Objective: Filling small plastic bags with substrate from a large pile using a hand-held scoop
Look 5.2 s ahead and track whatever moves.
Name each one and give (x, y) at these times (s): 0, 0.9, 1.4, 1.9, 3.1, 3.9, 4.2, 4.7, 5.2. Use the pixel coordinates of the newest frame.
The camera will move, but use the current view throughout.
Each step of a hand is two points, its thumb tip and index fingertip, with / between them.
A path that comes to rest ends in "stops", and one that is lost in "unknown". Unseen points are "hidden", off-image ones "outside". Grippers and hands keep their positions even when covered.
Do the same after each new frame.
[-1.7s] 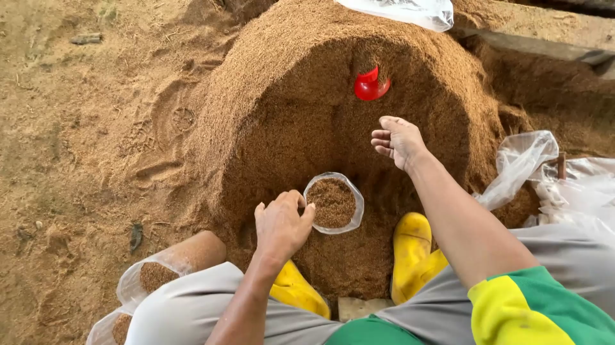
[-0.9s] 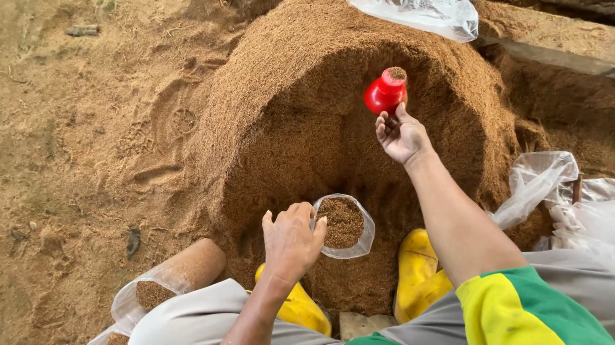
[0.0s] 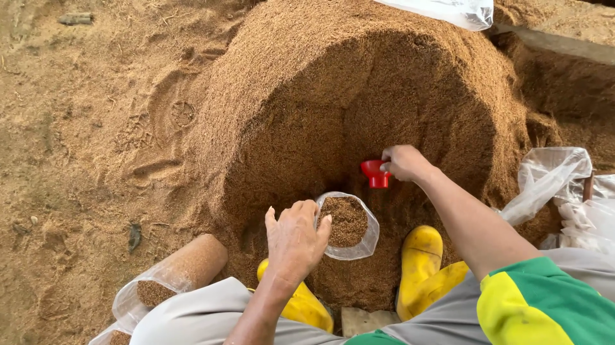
red plastic scoop: (376, 172) (389, 117) (397, 129) (365, 213) (366, 197) (386, 188) (395, 184) stops
left hand: (324, 217)/(318, 218) (323, 218)/(314, 220) (322, 215)/(313, 222) (320, 213)/(314, 221) (315, 217)/(312, 224) (328, 221)/(317, 232) (315, 212)/(317, 217) (314, 215)/(311, 221) (311, 224)/(310, 228)
right hand: (382, 170)/(385, 165) (392, 138)/(396, 137) (408, 150)/(414, 152) (392, 230)/(386, 227) (383, 174)/(392, 189) (363, 186)/(380, 196) (367, 223)/(386, 240) (372, 223)/(391, 238) (374, 216)/(386, 227)

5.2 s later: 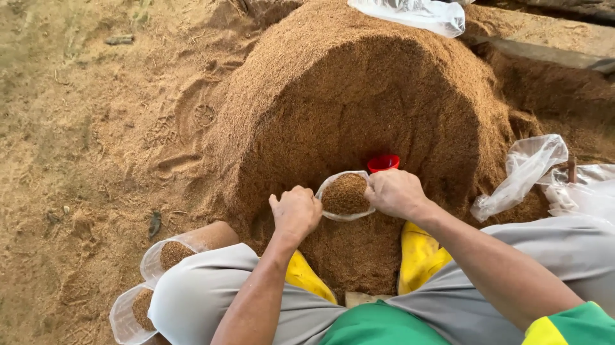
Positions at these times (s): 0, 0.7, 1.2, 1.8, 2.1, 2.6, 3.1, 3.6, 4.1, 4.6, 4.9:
red plastic scoop: (383, 164) (383, 164) (379, 166) (356, 145) (358, 134) (366, 125) (336, 216) (351, 161) (369, 163) stops
clear plastic bag filled with substrate: (345, 196) (335, 193) (332, 195) (332, 197) (330, 195) (333, 192) (334, 185) (337, 195) stops
left hand: (312, 201)/(311, 207) (308, 194)/(305, 200) (309, 194)/(306, 203) (309, 192)/(308, 201) (310, 191)/(307, 200) (305, 189)/(301, 197) (306, 192)/(303, 200) (310, 196)/(305, 205) (308, 198)/(306, 207) (314, 205)/(307, 213) (310, 193)/(306, 202)
right hand: (366, 189)/(378, 202) (395, 150)/(396, 152) (388, 180)/(389, 172) (364, 153)/(365, 149) (367, 146)/(371, 144) (384, 142)/(387, 139) (360, 207)/(358, 207) (379, 147)/(374, 161) (356, 173)/(373, 180) (361, 200)/(373, 208) (363, 205)/(379, 216)

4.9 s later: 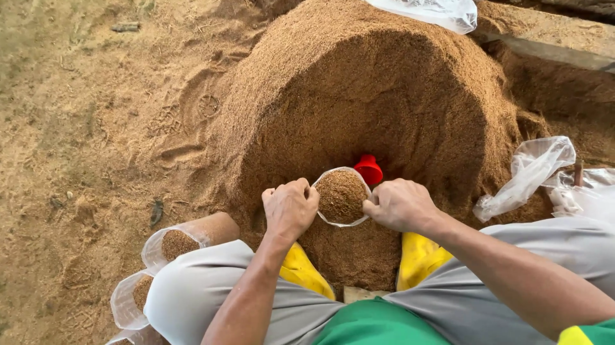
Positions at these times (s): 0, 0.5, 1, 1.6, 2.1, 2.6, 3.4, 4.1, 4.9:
left hand: (312, 191)/(307, 200) (315, 197)/(307, 204) (314, 201)/(307, 207) (317, 195)/(308, 203) (313, 188)/(310, 202) (317, 198)/(311, 204) (320, 206)/(323, 212) (354, 191)/(332, 210) (348, 198)/(342, 199)
right hand: (365, 206)/(381, 217) (365, 199)/(377, 211) (363, 199)/(378, 209) (370, 197)/(378, 209) (371, 195)/(379, 207) (372, 193)/(378, 207) (358, 205)/(366, 219) (347, 218)/(352, 222) (347, 218)/(352, 221)

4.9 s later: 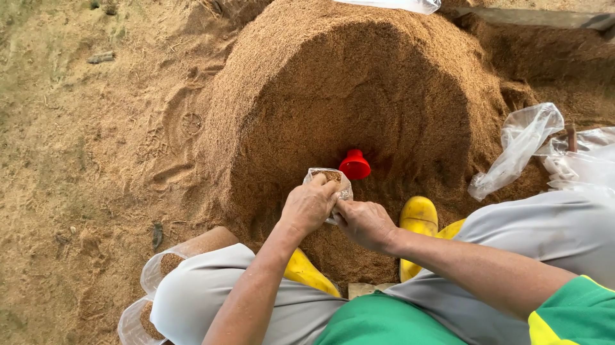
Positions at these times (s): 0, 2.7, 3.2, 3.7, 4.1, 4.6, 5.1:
clear plastic bag filled with substrate: (329, 188) outside outside outside hidden hidden hidden
left hand: (336, 194)/(331, 195) outside outside (60, 332)/(51, 333) (170, 141)/(166, 132) (229, 135)/(221, 132) (246, 137)/(236, 137)

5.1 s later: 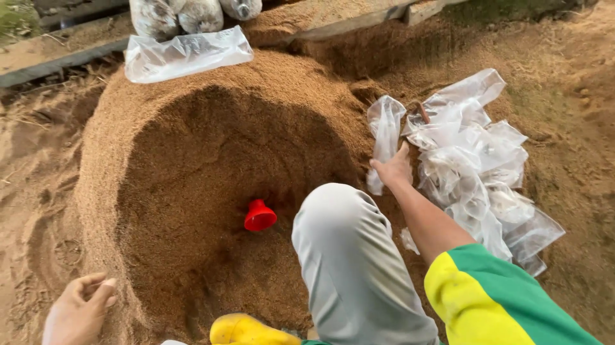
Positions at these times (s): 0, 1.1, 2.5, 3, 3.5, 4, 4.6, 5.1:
crumpled clear plastic bag: (384, 137) (244, 204) (250, 220) (268, 215) (249, 213) (258, 222) (200, 240) (220, 256)
left hand: (113, 284)/(105, 285) (190, 255)/(185, 264) (175, 265)/(165, 255) (184, 269)/(171, 254) (180, 265)/(174, 264) (187, 251)/(183, 247) (96, 266)/(109, 277) (106, 272)/(113, 280)
right hand: (376, 163)/(405, 146) (216, 203)/(196, 179) (207, 217)/(196, 218) (205, 211)/(205, 215) (219, 209)/(226, 214) (219, 217)/(214, 226) (270, 216)/(265, 220) (275, 208)/(273, 209)

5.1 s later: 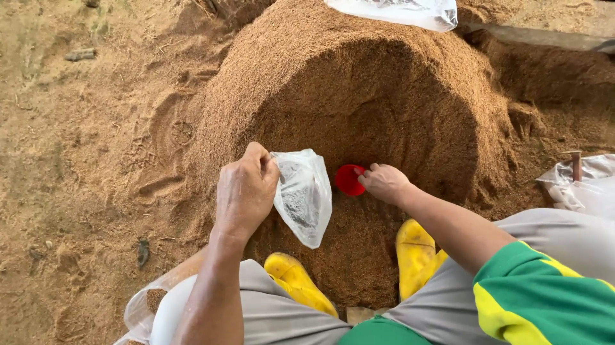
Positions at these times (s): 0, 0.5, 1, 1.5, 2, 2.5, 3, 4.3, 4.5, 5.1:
red plastic scoop: (351, 179) (369, 189) (375, 170) (383, 151) (385, 144) (387, 133) (351, 182) (338, 264) (331, 263) (322, 215)
crumpled clear plastic bag: (303, 195) (304, 180) (305, 189) (312, 223) (319, 203) (334, 194) (333, 192) (332, 223) (332, 232) (321, 218)
left hand: (268, 163)/(269, 172) (280, 151)/(276, 162) (284, 163)/(283, 173) (295, 187)/(290, 195) (294, 180)/(304, 180) (299, 187)/(309, 178) (297, 190)/(309, 179) (309, 216)/(330, 200) (320, 217)/(329, 204) (295, 209)/(310, 192)
right hand: (374, 180)/(369, 179) (377, 186)/(381, 186) (388, 173)/(388, 164) (395, 154)/(396, 147) (397, 147)/(398, 143) (399, 139)/(402, 141) (380, 156)/(378, 158) (358, 213)/(345, 217) (355, 211)/(350, 217) (356, 174)/(349, 176)

